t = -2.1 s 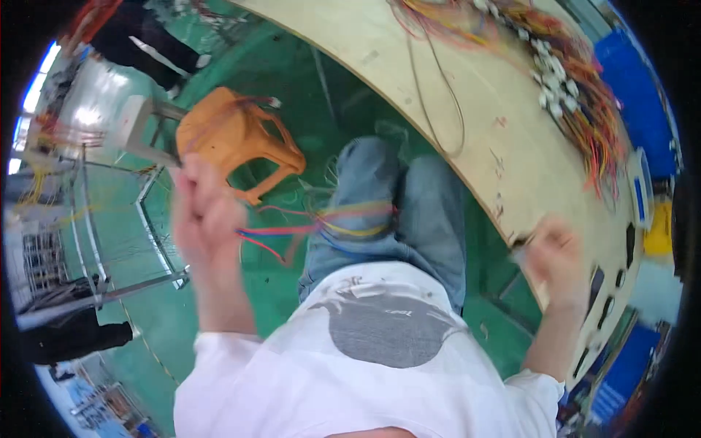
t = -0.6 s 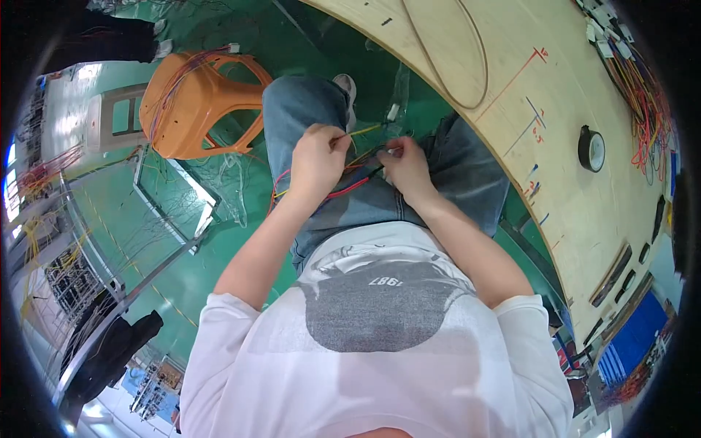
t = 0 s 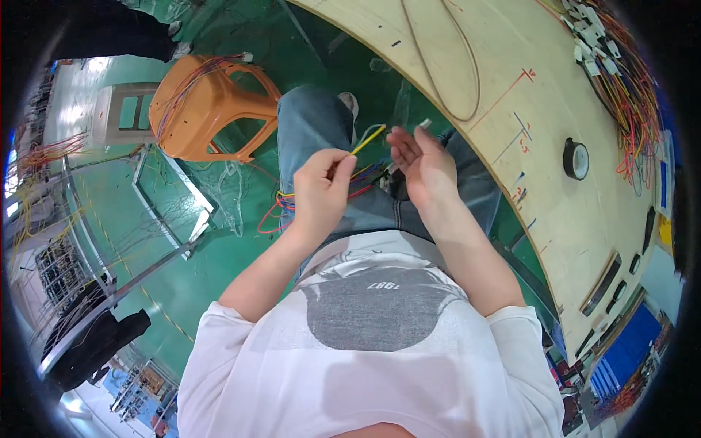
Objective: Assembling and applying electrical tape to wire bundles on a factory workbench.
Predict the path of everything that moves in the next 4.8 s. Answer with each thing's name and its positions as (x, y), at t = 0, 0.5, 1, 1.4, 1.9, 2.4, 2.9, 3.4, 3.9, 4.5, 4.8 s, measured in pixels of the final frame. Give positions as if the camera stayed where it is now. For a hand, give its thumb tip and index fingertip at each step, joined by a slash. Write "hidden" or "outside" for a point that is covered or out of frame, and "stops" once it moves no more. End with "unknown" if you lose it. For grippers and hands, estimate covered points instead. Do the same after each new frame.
multicolored wire harness with white connectors: (356, 181) (361, 195) (334, 218) (354, 212) (374, 217) (391, 198) (404, 178) (394, 178) (383, 165) (256, 253) (384, 155)
roll of black electrical tape: (576, 159) (576, 159) (576, 159) (576, 159) (576, 159) (576, 158) (421, 221) (403, 215) (395, 205) (379, 183) (369, 169)
left hand: (351, 161)/(349, 162) (356, 203)/(363, 179) (253, 148)/(330, 147) (305, 211)/(341, 157) (339, 225)/(357, 210) (369, 190)/(369, 186) (388, 188)/(390, 186) (373, 203)/(375, 190) (376, 207)/(381, 199) (392, 192)/(390, 163) (375, 167)/(362, 154)
right hand: (419, 128)/(413, 126) (439, 148)/(417, 159) (409, 223)/(422, 228) (414, 210)/(427, 217) (418, 217)/(416, 218) (574, 169)/(588, 156) (439, 249)/(455, 218) (418, 229)/(417, 202) (404, 196)/(394, 171) (401, 159)/(394, 145) (412, 150)/(408, 107)

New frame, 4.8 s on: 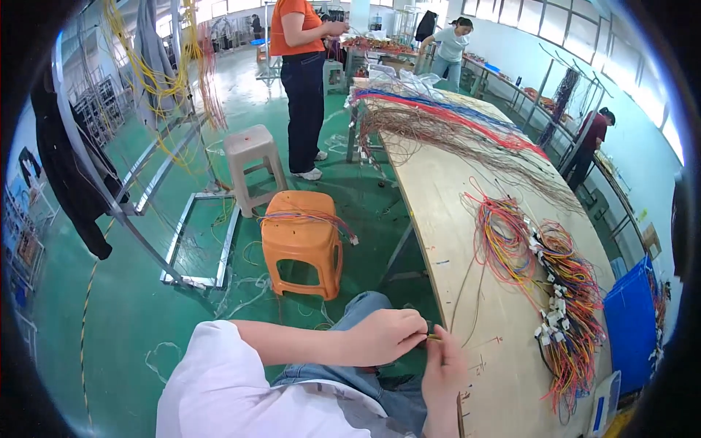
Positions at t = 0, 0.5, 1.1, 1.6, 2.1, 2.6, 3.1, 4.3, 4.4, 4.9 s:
multicolored wire harness with white connectors: (429, 337) (346, 340) (419, 328) (406, 337) (392, 345) (384, 334) (324, 334) (440, 255) (440, 258) (441, 246)
roll of black electrical tape: (429, 335) (432, 322) (441, 369) (468, 378) (488, 384) (505, 388) stops
left hand: (423, 340)/(421, 333) (415, 347)/(411, 335) (440, 356)/(440, 362) (437, 370)/(435, 376) (398, 330)/(396, 332) (369, 229)/(382, 229) (342, 229)/(350, 225) (442, 221)/(451, 226) (444, 221)/(453, 225) (451, 219)/(454, 217)
right hand: (434, 345)/(444, 327) (442, 321)/(450, 298) (430, 366)/(441, 358) (431, 387)/(426, 390) (514, 401)/(514, 399) (436, 381)/(434, 380) (376, 341)/(372, 344) (434, 279)/(435, 283) (434, 283)/(435, 289) (435, 269)/(430, 270)

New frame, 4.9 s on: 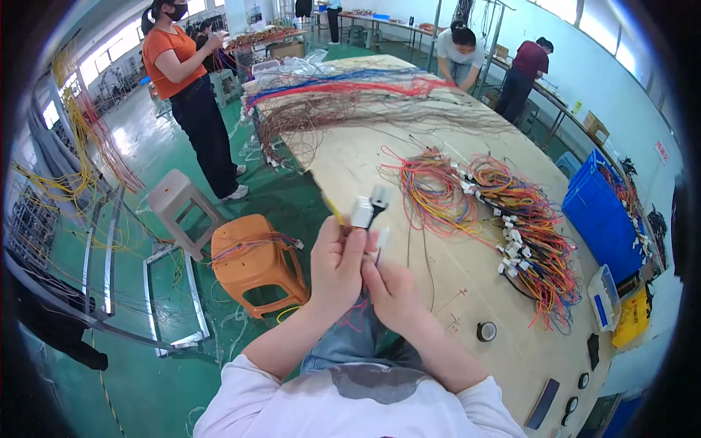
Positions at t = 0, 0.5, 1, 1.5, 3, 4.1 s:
multicolored wire harness with white connectors: (361, 252) (381, 251) (376, 248) (332, 255) (367, 162) (247, 165)
left hand: (359, 229)/(362, 224) (373, 243)/(383, 227) (363, 231)/(377, 219) (319, 208)/(332, 230) (213, 74)/(193, 115) (98, 23)/(88, 58)
right hand: (366, 272)/(363, 271) (384, 249)/(387, 251) (381, 235)/(380, 240) (336, 248)/(326, 251) (423, 158)/(366, 198) (336, 276)/(331, 266)

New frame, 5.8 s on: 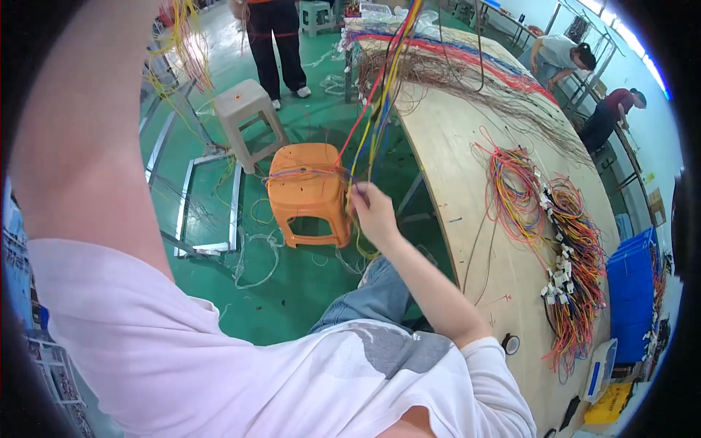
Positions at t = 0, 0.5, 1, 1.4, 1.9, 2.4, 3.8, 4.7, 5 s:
multicolored wire harness with white connectors: (383, 88) (432, 70) (469, 69) (474, 150) (373, 178) (407, 236) (372, 247) (361, 251) (270, 187)
right hand: (357, 197)/(356, 185) (440, 199)/(446, 203) (451, 215)/(449, 199) (468, 253)/(465, 267) (420, 263)/(423, 267) (418, 260)/(432, 261) (444, 237)/(453, 248) (463, 233)/(468, 248) (480, 253)/(476, 260)

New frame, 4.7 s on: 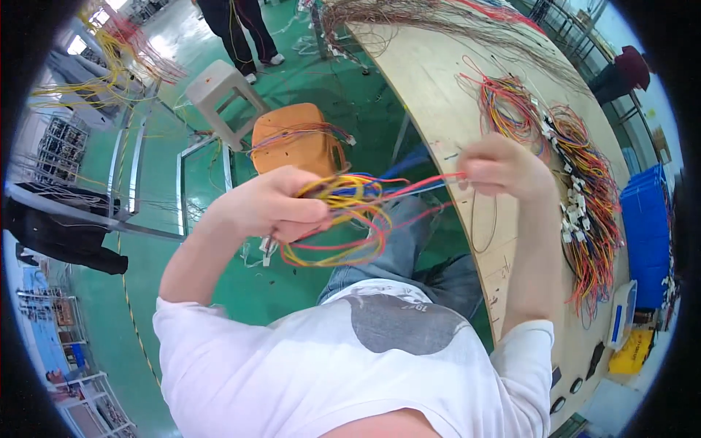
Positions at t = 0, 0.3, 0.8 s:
multicolored wire harness with white connectors: (340, 208) (244, 157) (356, 198)
left hand: (325, 190)/(330, 202) (218, 133)/(228, 137) (358, 192)/(353, 198)
right hand: (460, 172)/(470, 190) (488, 194)/(485, 202) (405, 190)/(413, 187)

